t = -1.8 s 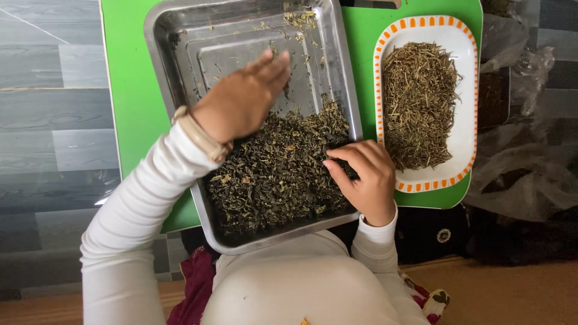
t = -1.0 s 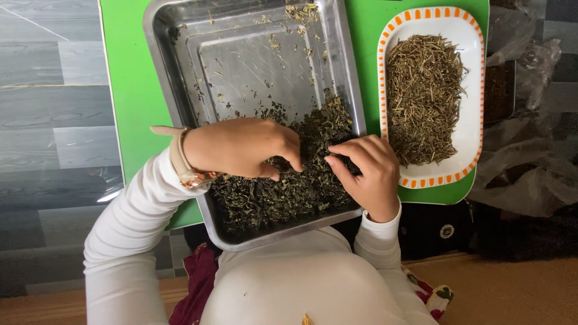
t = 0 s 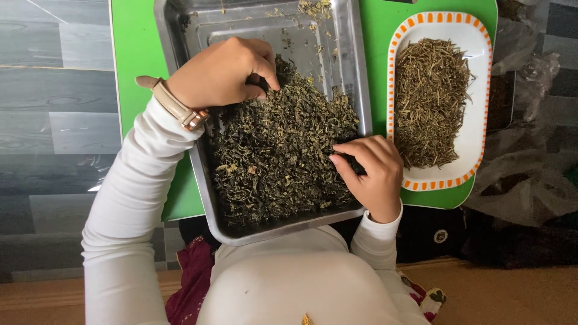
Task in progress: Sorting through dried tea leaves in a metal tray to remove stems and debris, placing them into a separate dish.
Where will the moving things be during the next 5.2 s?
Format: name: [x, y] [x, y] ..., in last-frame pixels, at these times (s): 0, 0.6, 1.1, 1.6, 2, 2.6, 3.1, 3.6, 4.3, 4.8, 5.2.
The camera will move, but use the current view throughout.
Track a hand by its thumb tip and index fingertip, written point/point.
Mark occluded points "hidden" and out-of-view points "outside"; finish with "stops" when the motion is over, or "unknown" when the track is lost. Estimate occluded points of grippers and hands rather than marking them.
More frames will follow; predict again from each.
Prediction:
small tea stem: hidden hidden hidden hidden hidden hidden hidden hidden [267, 116] [290, 126] [305, 171]
left hand: [263, 97]/[276, 92] [261, 124]/[268, 121] [253, 130]/[263, 125] [265, 106]/[270, 109] [267, 108]/[277, 99] [256, 124]/[259, 119] [251, 123]/[256, 117] [251, 123]/[255, 114] [261, 115]/[264, 116] [285, 126]/[294, 122] [301, 164]/[307, 161]
right hand: [332, 153]/[336, 148] [331, 153]/[335, 149] [331, 154]/[335, 149] [331, 154]/[335, 149] [331, 153]/[335, 149] [330, 153]/[335, 149] [331, 153]/[335, 149] [331, 153]/[336, 149] [331, 153]/[335, 149] [337, 153]/[337, 149] [308, 172]/[306, 171]

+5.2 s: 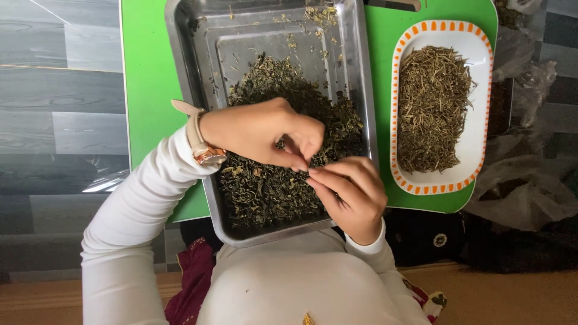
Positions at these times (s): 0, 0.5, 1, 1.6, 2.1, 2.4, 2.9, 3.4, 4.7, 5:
pile of dried tea leaves: [284, 170] [284, 170] [284, 170] [287, 156] stops
small tea stem: [308, 171] [306, 180] [411, 144] hidden hidden hidden hidden hidden hidden hidden
left hand: [304, 164]/[311, 161] [307, 183]/[311, 175] [282, 114]/[282, 117] [280, 124]/[290, 89] [270, 83]/[281, 86] [241, 66]/[270, 69] [273, 88]/[275, 83] [278, 78]/[279, 83] [271, 100]/[274, 81] [269, 85]/[268, 86]
right hand: [311, 173]/[309, 171] [310, 177]/[308, 181] [412, 138]/[417, 147] [339, 166]/[345, 162] [320, 169]/[326, 165] [320, 169]/[324, 165] [319, 170]/[322, 165] [318, 170]/[322, 166] [314, 173]/[318, 167] [314, 173]/[318, 167]

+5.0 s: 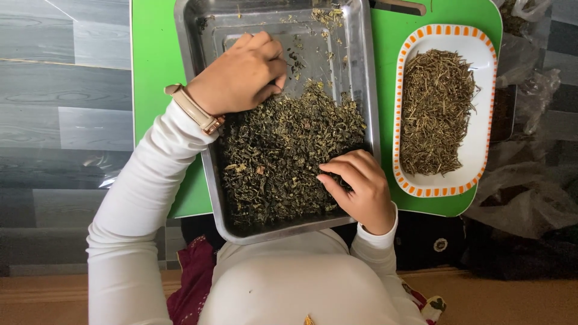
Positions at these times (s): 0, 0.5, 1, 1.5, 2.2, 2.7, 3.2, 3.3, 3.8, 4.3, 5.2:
small tea stem: hidden hidden hidden hidden [302, 134] [310, 185] [399, 165] hidden hidden hidden hidden
left hand: [276, 87]/[275, 87] [278, 78]/[281, 78] [275, 79]/[295, 75] [286, 72]/[290, 72] [302, 136]/[311, 123] [310, 192]/[334, 163] [326, 131]/[322, 122] [331, 98]/[322, 78] [336, 84]/[347, 19] [328, 156]/[345, 118] [307, 192]/[307, 132]
right hand: [318, 174]/[323, 168] [317, 176]/[321, 168] [316, 176]/[321, 168] [316, 176]/[320, 169] [325, 177]/[330, 172] [314, 186]/[310, 182] [400, 159]/[397, 162] [435, 146]/[439, 135] [402, 154]/[434, 130] [388, 155]/[416, 127] [364, 172]/[377, 142]

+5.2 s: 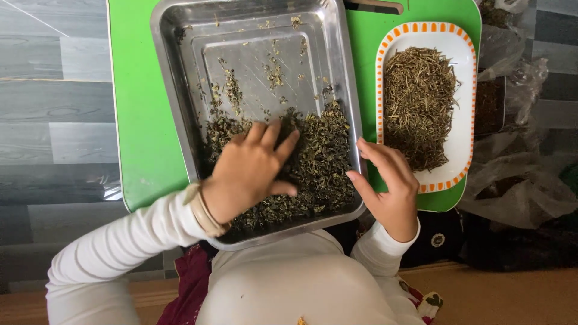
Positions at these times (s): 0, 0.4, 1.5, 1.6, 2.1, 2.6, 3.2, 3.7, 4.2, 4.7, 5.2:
pile of dried tea leaves: [280, 168] [280, 169] [273, 160] stops
left hand: [296, 194]/[293, 134] [276, 165]/[298, 156] [248, 73]/[251, 80] [239, 65]/[240, 65] [231, 65]/[228, 53] [239, 130]/[241, 107] [239, 81]/[249, 83] [254, 89]/[251, 89] [235, 143]/[237, 135] [254, 154]/[266, 129] [260, 161]/[275, 152]
right hand: [350, 171]/[361, 141] [346, 171]/[356, 139] [290, 187]/[287, 169] stops

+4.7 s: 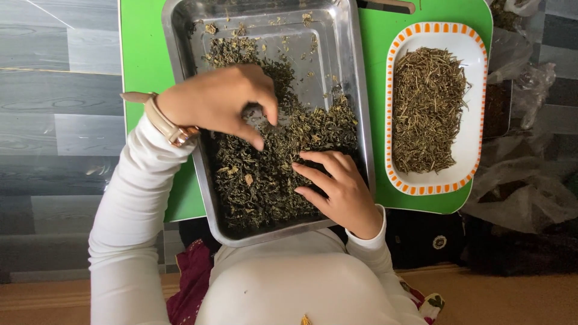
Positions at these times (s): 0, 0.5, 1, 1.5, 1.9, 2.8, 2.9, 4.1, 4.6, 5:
left hand: [261, 151]/[273, 126] [266, 158]/[282, 149] [262, 102]/[266, 84] [235, 135]/[264, 102] [250, 88]/[260, 84] [262, 95]/[269, 99] [263, 108]/[272, 105] [277, 104]/[265, 110] [290, 105]/[275, 100] [289, 102]/[276, 97]
right hand: [295, 186]/[295, 166] [297, 188]/[292, 167] [296, 185]/[294, 166] [296, 185]/[294, 166] [297, 185]/[295, 166] [296, 186]/[294, 167] [296, 186]/[294, 167] [303, 178]/[300, 175] outside/[316, 302] [234, 272]/[213, 230]

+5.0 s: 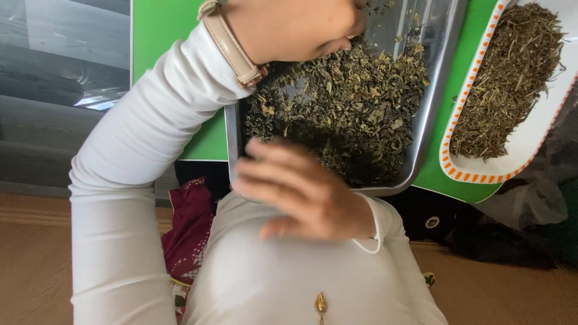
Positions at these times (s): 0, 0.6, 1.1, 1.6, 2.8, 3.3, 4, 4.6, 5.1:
pile of dried tea leaves: [332, 108] [329, 104] [319, 110] [319, 112] [321, 99] [317, 102] stops
left hand: [346, 39]/[332, 29] [347, 43]/[331, 28] [299, 98]/[313, 82] [304, 120]/[320, 85] [292, 35]/[298, 36] [318, 92]/[313, 100] [312, 89]/[312, 95] [312, 96]/[309, 99] [335, 117]/[337, 113]
right hand: [259, 235]/[242, 185] [263, 204]/[261, 170] [321, 143]/[329, 115] [317, 146]/[327, 116] [317, 147]/[324, 117] [315, 148]/[323, 116] [316, 148]/[323, 117] [315, 149]/[324, 118] [340, 138]/[345, 124]

